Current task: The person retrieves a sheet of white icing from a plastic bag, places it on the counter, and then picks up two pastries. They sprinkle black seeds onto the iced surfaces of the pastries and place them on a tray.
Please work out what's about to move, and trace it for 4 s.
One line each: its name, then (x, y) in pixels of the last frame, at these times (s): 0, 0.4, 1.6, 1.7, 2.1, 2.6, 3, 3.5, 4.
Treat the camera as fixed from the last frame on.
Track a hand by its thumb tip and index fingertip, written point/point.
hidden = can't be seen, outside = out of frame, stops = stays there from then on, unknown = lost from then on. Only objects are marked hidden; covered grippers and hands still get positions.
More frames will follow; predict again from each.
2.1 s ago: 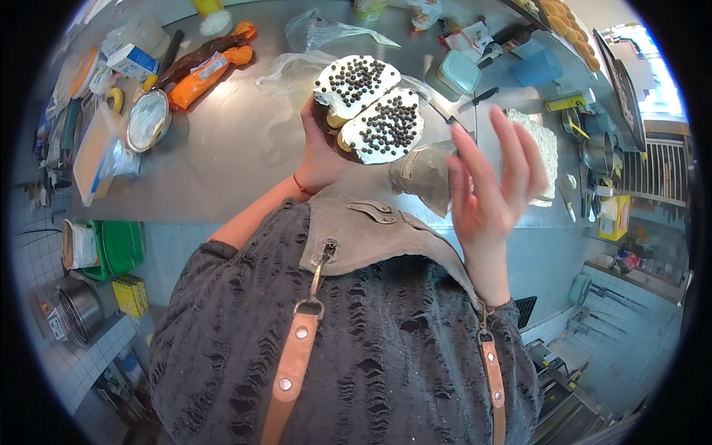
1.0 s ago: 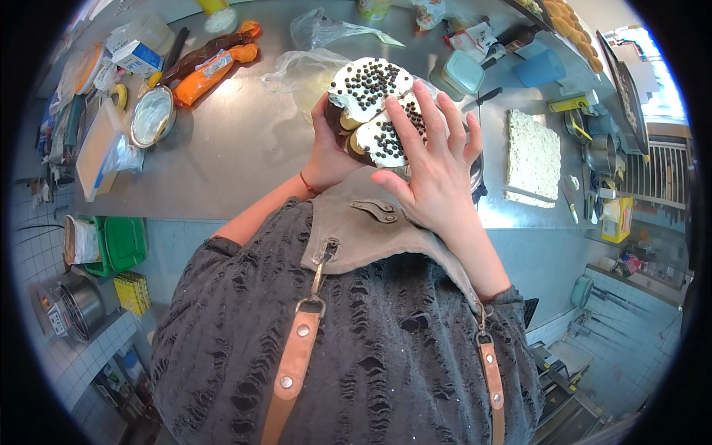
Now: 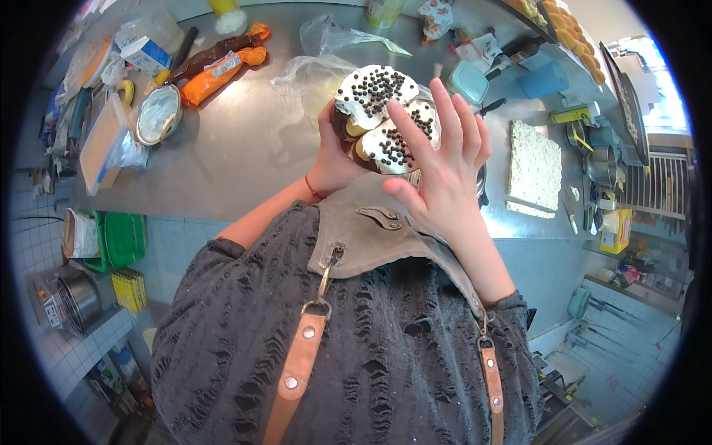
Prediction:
cream-topped chocolate pastry half: (374, 95) (375, 96) (372, 107) (372, 106) (374, 109) (372, 113) (370, 111) (377, 111) (380, 112)
cream-topped chocolate pastry half: (392, 144) (388, 146) (385, 167) (386, 167) (398, 157) (394, 161) (393, 159) (398, 159) (404, 159)
left hand: (397, 167)/(355, 94) (394, 162)/(355, 93) (392, 167)/(351, 99) (392, 168)/(351, 99) (384, 169)/(340, 101) (375, 169)/(337, 108) (380, 175)/(333, 108) (387, 175)/(345, 107) (392, 183)/(348, 107)
right hand: (375, 182)/(390, 114) (367, 168)/(381, 103) (383, 134)/(391, 83) (383, 135)/(392, 83) (468, 109)/(457, 81) (431, 178)/(433, 181) (416, 179)/(417, 181) (483, 163)/(487, 163) (432, 113)/(426, 99)

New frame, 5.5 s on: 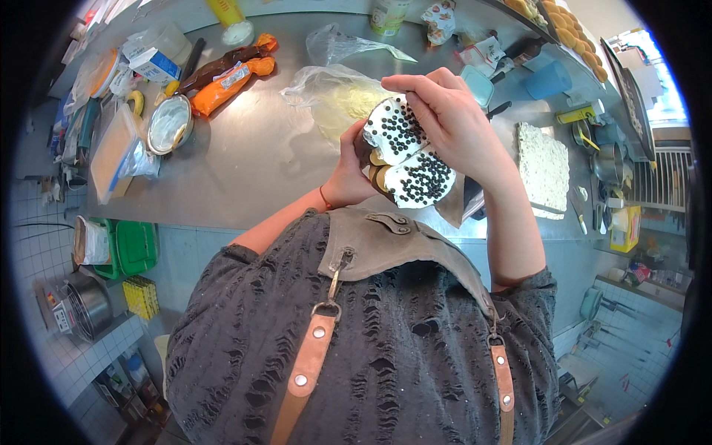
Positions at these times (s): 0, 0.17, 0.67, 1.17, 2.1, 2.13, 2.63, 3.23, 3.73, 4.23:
cream-topped chocolate pastry half: (418, 179) (419, 178) (418, 178) (418, 178) (406, 176) (406, 176) (411, 167) (401, 175) (404, 179) (408, 181)
right hand: (411, 99)/(391, 82) (412, 98)/(389, 82) (408, 105)/(386, 88) (406, 107)/(379, 80) (394, 128)/(372, 79) (394, 126)/(375, 77) (393, 171)/(390, 143) (370, 168)/(371, 124) (380, 151)/(387, 108) (383, 132)/(388, 98)

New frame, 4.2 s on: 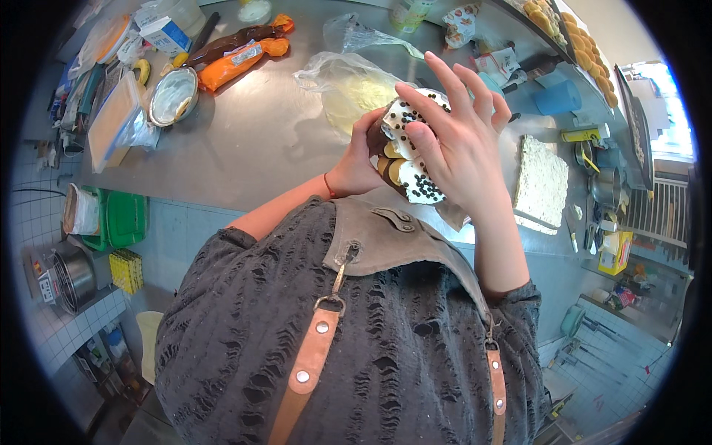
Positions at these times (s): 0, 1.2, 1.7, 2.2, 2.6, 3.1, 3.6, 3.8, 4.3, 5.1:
cream-topped chocolate pastry half: (405, 121) (411, 118) (398, 114) (399, 118) (353, 99) (382, 118) (395, 141) (397, 143) (399, 149) (355, 116)
cream-topped chocolate pastry half: (417, 179) (427, 169) (408, 170) (416, 166) (376, 143) (406, 170) (416, 200) (416, 203) (414, 209) (383, 163)
left hand: (413, 181)/(385, 112) (408, 176)/(375, 107) (412, 163)/(382, 102) (408, 180)/(375, 107) (373, 162)/(329, 109) (391, 185)/(351, 125) (406, 196)/(368, 133) (405, 199)/(370, 134) (402, 199)/(373, 132) (376, 195)/(320, 126)
right hand: (405, 126)/(412, 93) (473, 109)/(447, 73) (431, 148)/(434, 94) (473, 161)/(486, 99) (508, 212)/(511, 207) (507, 209)/(514, 199) (480, 197)/(460, 184) (482, 200)/(460, 189) (461, 221)/(440, 218) (514, 199)/(525, 195)

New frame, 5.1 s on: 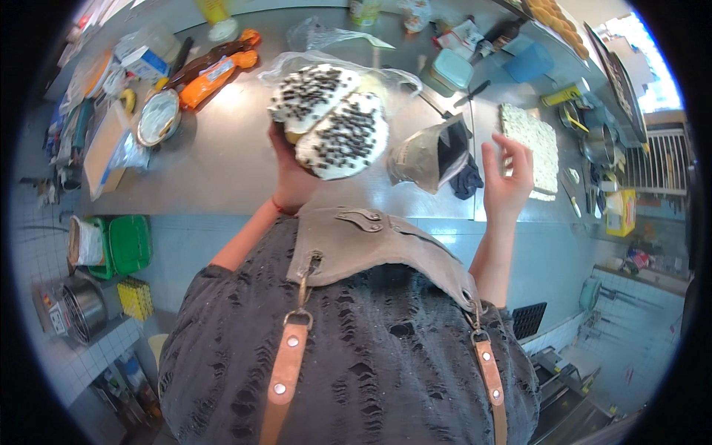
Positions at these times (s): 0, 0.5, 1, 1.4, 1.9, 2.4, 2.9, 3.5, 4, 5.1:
cream-topped chocolate pastry half: (309, 97) (270, 83) (242, 109) (185, 139) (196, 158) (190, 144) (257, 57) (246, 59) (261, 70) (239, 56)
cream-topped chocolate pastry half: (344, 137) (304, 112) (287, 123) (235, 149) (269, 163) (385, 72) (379, 63) (356, 116) (342, 120) (344, 100)
left hand: (342, 169)/(280, 112) (314, 144)/(263, 107) (306, 151)/(221, 134) (207, 209)/(164, 156) (207, 193)/(203, 159) (190, 179)/(199, 139) (244, 71)/(261, 56) (216, 75)/(252, 53) (231, 79)/(272, 65) (203, 75)/(248, 47)
right hand: (484, 147)/(494, 140) (447, 198)/(447, 197) (287, 189)/(315, 100) (217, 205)/(238, 140) (249, 208)/(281, 137) (366, 97)/(403, 70) (364, 76)/(381, 62) (353, 124)/(361, 112) (338, 129)/(345, 117) (353, 106)/(353, 84)

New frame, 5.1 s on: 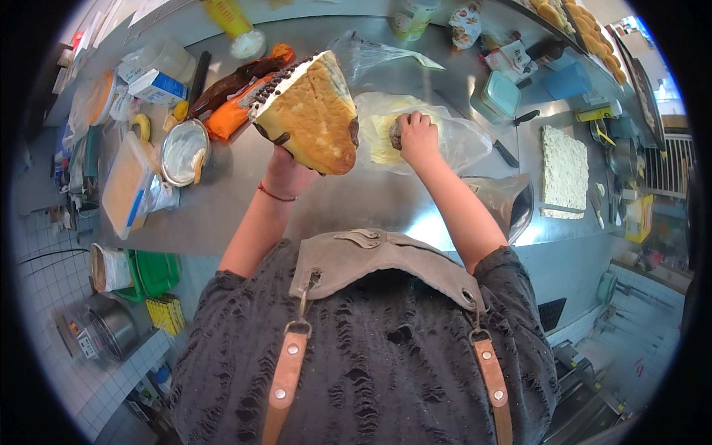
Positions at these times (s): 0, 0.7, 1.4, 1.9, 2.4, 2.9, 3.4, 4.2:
cream-topped chocolate pastry half: (307, 113) (300, 114) (441, 135) (399, 133) (399, 124) (398, 126) (402, 121) (260, 172)
cream-topped chocolate pastry half: (400, 133) (401, 133) (543, 211) (550, 253) (553, 265) (554, 262) (559, 258) (408, 147)
left hand: (267, 146)/(311, 94) (273, 144)/(303, 99) (430, 163)/(431, 126) (386, 150)/(376, 123) (381, 128)/(393, 102) (384, 126)/(394, 105) (384, 132)/(392, 97) (269, 233)/(260, 125)
right hand: (410, 139)/(410, 117) (413, 145)/(411, 116) (547, 248)/(538, 207) (548, 290)/(548, 244) (553, 299)/(552, 256) (554, 296)/(553, 256) (556, 295)/(557, 250) (395, 212)/(389, 125)

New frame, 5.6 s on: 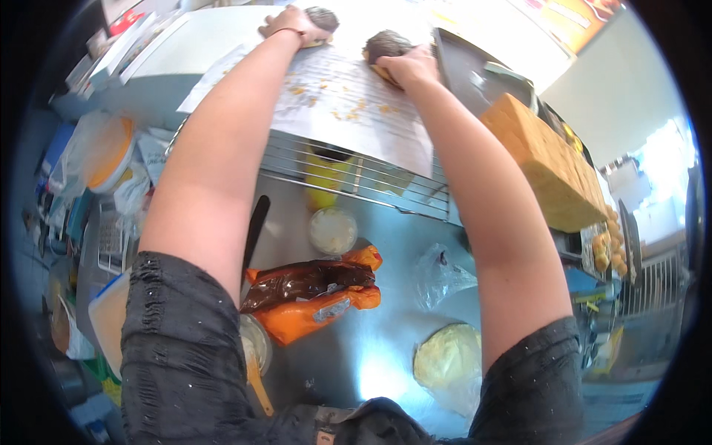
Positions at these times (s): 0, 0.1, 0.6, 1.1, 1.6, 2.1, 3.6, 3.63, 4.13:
cream-topped chocolate pastry half: (318, 24) (315, 28) (309, 38) stops
silver foil pouch of chocolate pearls: (512, 412) (512, 412) (512, 412) (512, 412) (512, 412) (512, 412) (487, 435) (487, 435) (468, 442)
left hand: (326, 40)/(295, 20) (326, 45)/(296, 32) (349, 351)/(422, 324) unknown
right hand: (378, 63)/(419, 52) (369, 64)/(422, 51) outside/(413, 439) outside outside (475, 441)/(486, 433) outside stops

